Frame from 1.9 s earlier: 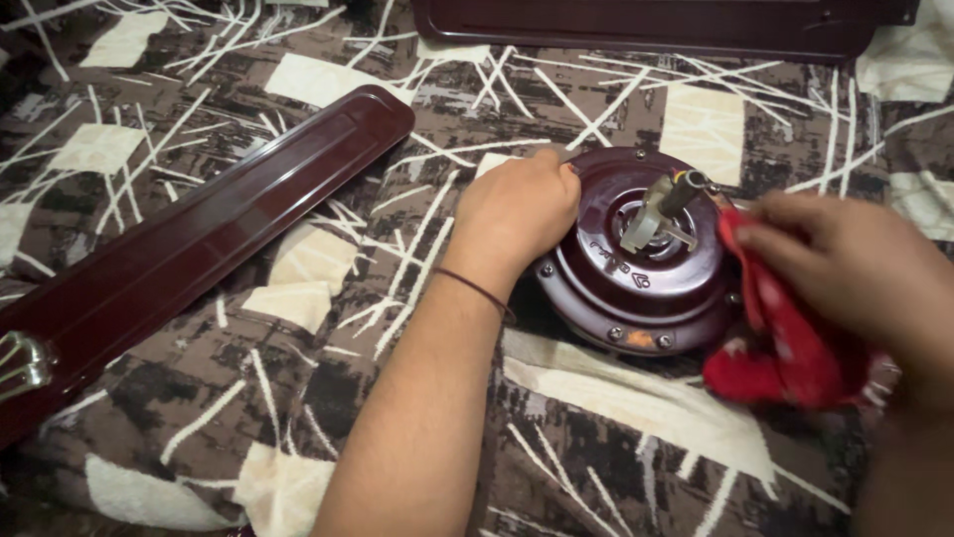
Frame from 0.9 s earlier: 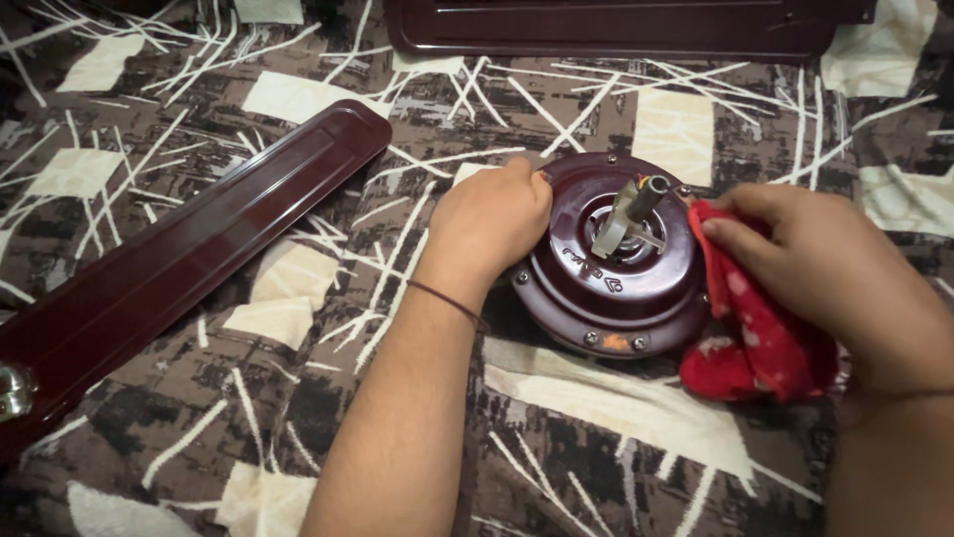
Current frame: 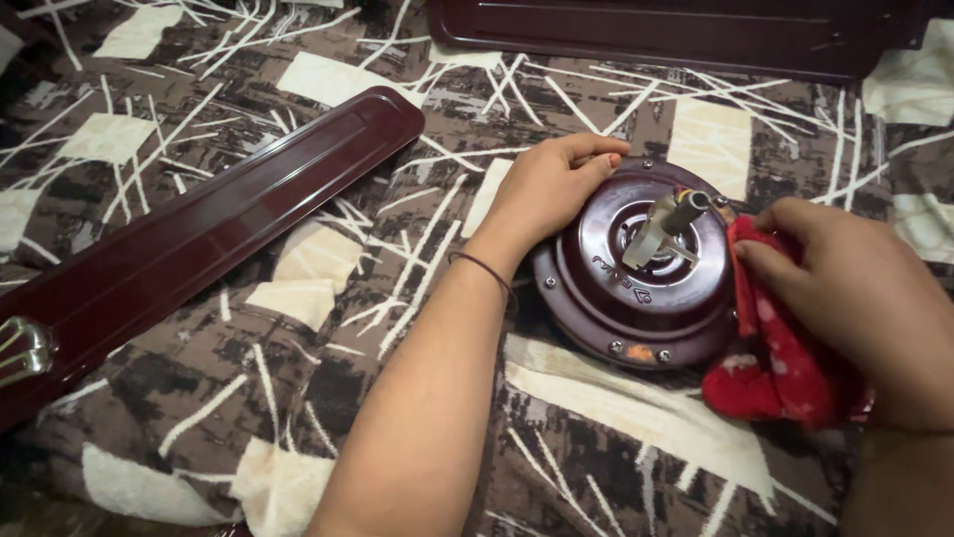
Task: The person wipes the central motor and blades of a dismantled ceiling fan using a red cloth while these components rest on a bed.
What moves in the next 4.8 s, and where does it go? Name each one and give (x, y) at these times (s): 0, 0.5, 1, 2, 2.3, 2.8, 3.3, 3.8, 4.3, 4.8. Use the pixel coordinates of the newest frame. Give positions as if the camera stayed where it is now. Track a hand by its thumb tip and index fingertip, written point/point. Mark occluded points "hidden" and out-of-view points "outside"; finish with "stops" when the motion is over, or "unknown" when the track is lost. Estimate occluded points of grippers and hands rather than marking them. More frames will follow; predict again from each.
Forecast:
red patterned cloth: (775, 351) (780, 368) (748, 356) (762, 397) (744, 415) (690, 387) (758, 414) (747, 416) (753, 421) (789, 368)
round maroon fan motor: (641, 264) (638, 264) (624, 212) (649, 244) stops
left hand: (613, 160)/(620, 149) (602, 160)/(605, 150) (548, 122)/(537, 114) (538, 204)/(530, 215) (535, 201)/(526, 214) (541, 196)/(518, 213) (570, 155)/(559, 159) (633, 183)/(634, 156) (633, 186)/(634, 154) (629, 184)/(631, 149)
right hand: (742, 248)/(759, 230) (743, 273)/(752, 269) (724, 248)/(728, 227) (736, 302)/(743, 296) (704, 332)/(710, 327) (654, 337)/(640, 320) (684, 342)/(691, 329) (678, 344)/(691, 328) (681, 347)/(698, 341) (750, 277)/(771, 260)

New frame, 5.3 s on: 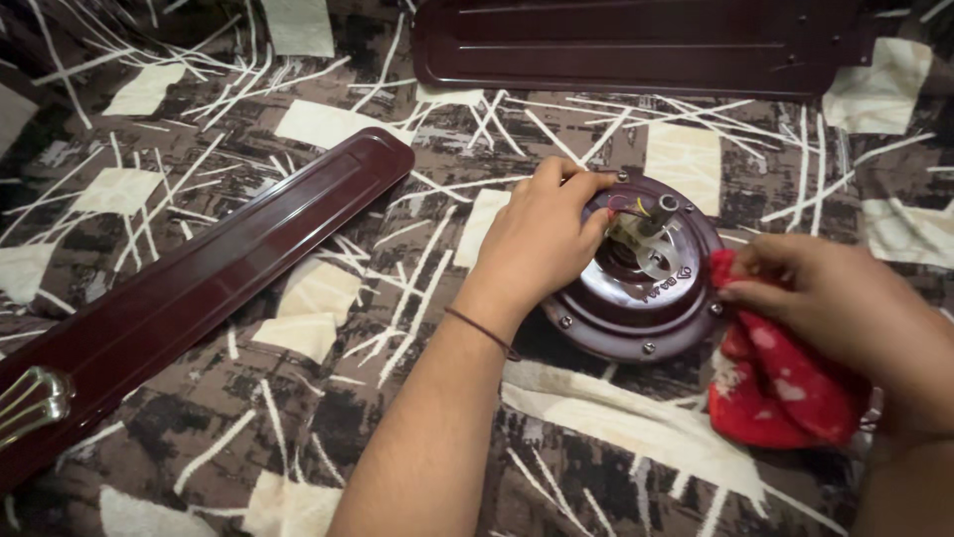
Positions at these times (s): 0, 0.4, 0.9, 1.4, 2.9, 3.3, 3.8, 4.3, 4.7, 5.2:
red patterned cloth: (783, 373) (778, 351) (780, 335) (724, 305) (421, 309) (411, 315) (410, 317) (415, 309) (405, 321) (416, 319)
round maroon fan motor: (629, 264) (632, 266) (638, 272) (620, 260) (666, 286) stops
left hand: (607, 216)/(608, 182) (610, 217)/(610, 184) (608, 200)/(610, 184) (719, 237)/(706, 206) (566, 235)/(594, 215) (553, 243)/(572, 238) (557, 231)/(566, 235) (565, 219)/(598, 196) (562, 239)/(580, 236) (569, 236)/(591, 227)
right hand: (725, 293)/(745, 286) (741, 263)/(742, 246) (784, 230)/(773, 213) (771, 224)/(783, 200) (694, 235)/(669, 224) (680, 242)/(660, 236) (673, 252)/(661, 239) (666, 260)/(667, 239) (665, 268)/(669, 245) (660, 271)/(674, 250)

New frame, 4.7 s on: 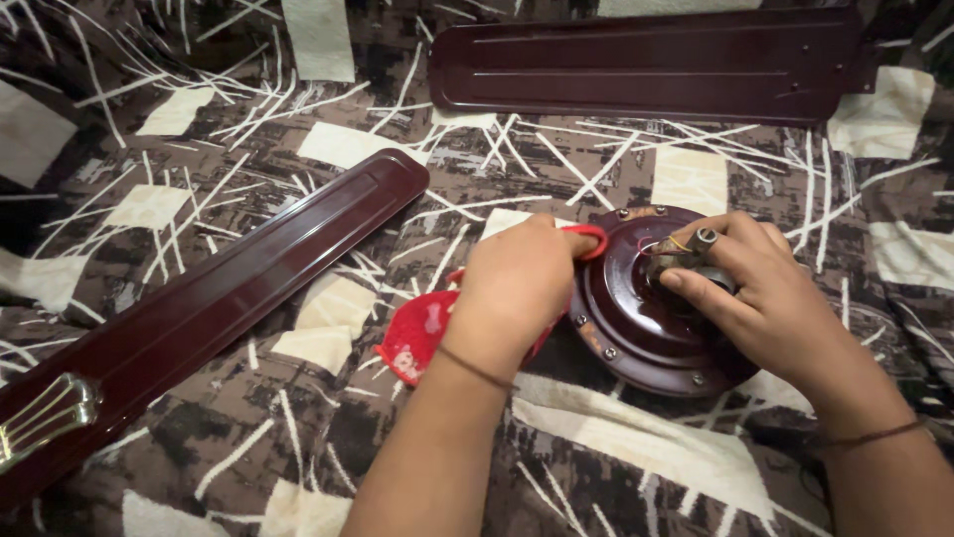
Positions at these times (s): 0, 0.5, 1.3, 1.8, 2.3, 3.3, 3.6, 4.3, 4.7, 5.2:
red patterned cloth: (423, 331) (434, 330) (433, 326) (429, 327) (429, 336) (434, 337) (469, 347) (643, 308) (763, 240) (794, 350)
left hand: (575, 254)/(592, 251) (582, 250)/(603, 242) (562, 237)/(584, 230) (560, 270)/(581, 277) (577, 306)/(574, 303) (581, 305)/(587, 308) (624, 333)/(621, 343) (701, 239)/(713, 190) (809, 276)/(799, 196) (629, 162)/(644, 154)
right hand: (675, 282)/(679, 260) (671, 285)/(684, 265) (671, 288)/(686, 264) (666, 293)/(683, 263) (667, 295)/(683, 266) (666, 302)/(678, 267) (665, 301)/(676, 263) (771, 226)/(748, 205) (816, 225)/(802, 191) (869, 189)/(858, 173)

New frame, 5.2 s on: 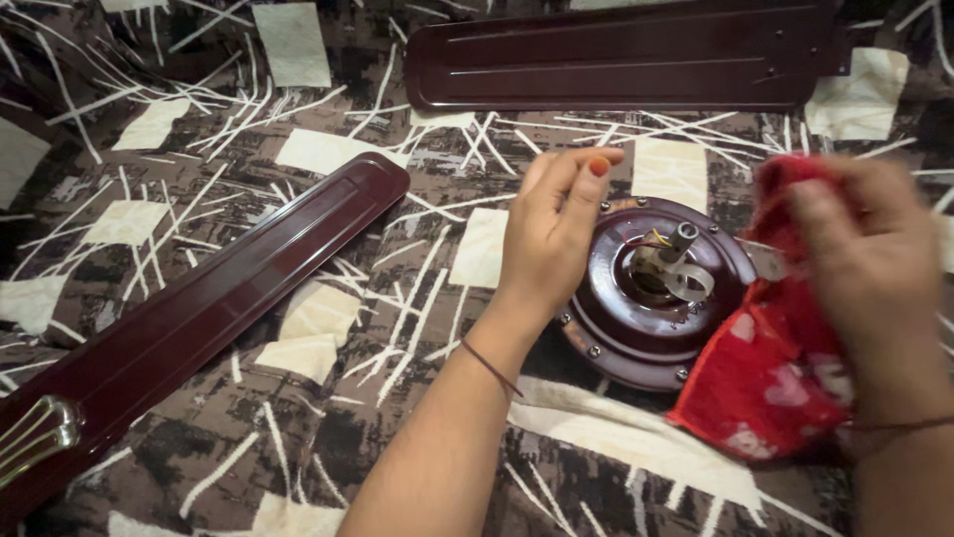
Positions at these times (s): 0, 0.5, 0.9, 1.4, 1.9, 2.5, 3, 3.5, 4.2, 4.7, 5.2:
red patterned cloth: (768, 343) (742, 392) (759, 384) (749, 385) (764, 393) (760, 400) (758, 413) (753, 416) (756, 404) (759, 411) (729, 432)
left hand: (593, 160)/(612, 151) (673, 225)/(682, 202) (658, 211)/(665, 190) (713, 273)/(674, 222) (697, 286)/(668, 223) (677, 255)/(686, 215) (630, 191)/(654, 193) (650, 238)/(662, 223) (645, 238)/(642, 233) (638, 249)/(620, 254) (643, 260)/(623, 267)
right hand: (834, 179)/(824, 164) (715, 254)/(711, 231) (726, 251)/(726, 229) (722, 229)/(706, 207) (722, 271)/(698, 264) (703, 273)/(701, 252) (673, 296)/(662, 279) (687, 308)/(662, 279) (710, 245)/(714, 220) (709, 278)/(703, 258) (684, 348)/(672, 321)

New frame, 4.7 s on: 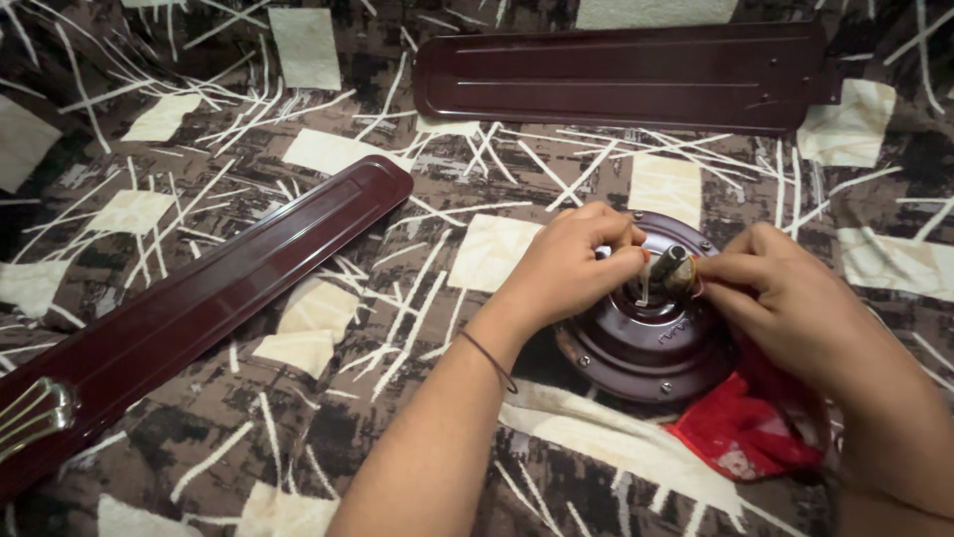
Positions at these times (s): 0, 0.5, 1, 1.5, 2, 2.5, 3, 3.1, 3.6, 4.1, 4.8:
red patterned cloth: (748, 418) (719, 436) (776, 392) (761, 421) (765, 389) (733, 334) (764, 359) (771, 348) (780, 367) stops
round maroon fan motor: (650, 306) (644, 301) (652, 293) (652, 298) (627, 302) (642, 310) (636, 303) (638, 303) (646, 303) (644, 300) (650, 305)
left hand: (636, 258)/(618, 263) (640, 268)/(620, 275) (617, 217)/(599, 199) (621, 230)/(604, 201) (603, 218)/(590, 203) (568, 206)/(566, 219) (564, 205)/(563, 220) (568, 208)/(564, 220) (581, 212)/(568, 232) (580, 213)/(577, 224) (588, 218)/(581, 225)
right hand: (702, 288)/(697, 270) (677, 355)/(667, 329) (755, 269)/(757, 251) (723, 286)/(753, 298) (783, 263)/(769, 266) (637, 219)/(616, 212) (723, 252)/(716, 247) (741, 226)/(727, 212) (743, 247)/(745, 243) (761, 268)/(768, 269) (767, 257)/(772, 255)

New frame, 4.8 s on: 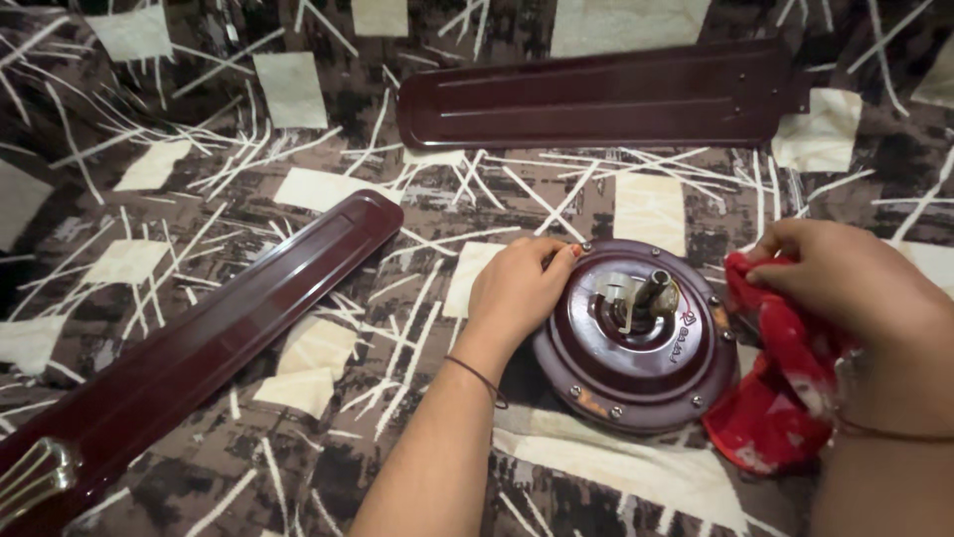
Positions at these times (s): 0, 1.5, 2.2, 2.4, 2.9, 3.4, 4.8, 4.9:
red patterned cloth: (775, 380) (776, 363) (745, 323) (677, 321) (347, 205) (437, 311) (415, 354) (559, 247)
round maroon fan motor: (635, 336) (629, 331) (605, 350) (605, 350) (605, 350) (616, 346) stops
left hand: (573, 245)/(567, 250) (570, 246)/(569, 248) (540, 194)/(554, 198) (660, 272)/(642, 231) (349, 171)/(330, 146) (589, 296)/(604, 280) (524, 243)/(530, 231) (548, 215)/(545, 193)
right hand: (750, 274)/(755, 270) (767, 264)/(750, 253) (731, 228)/(722, 217) (671, 229)/(702, 229) (653, 194)/(669, 172) (624, 222)/(606, 226) (744, 159)/(762, 103) (688, 194)/(670, 136)

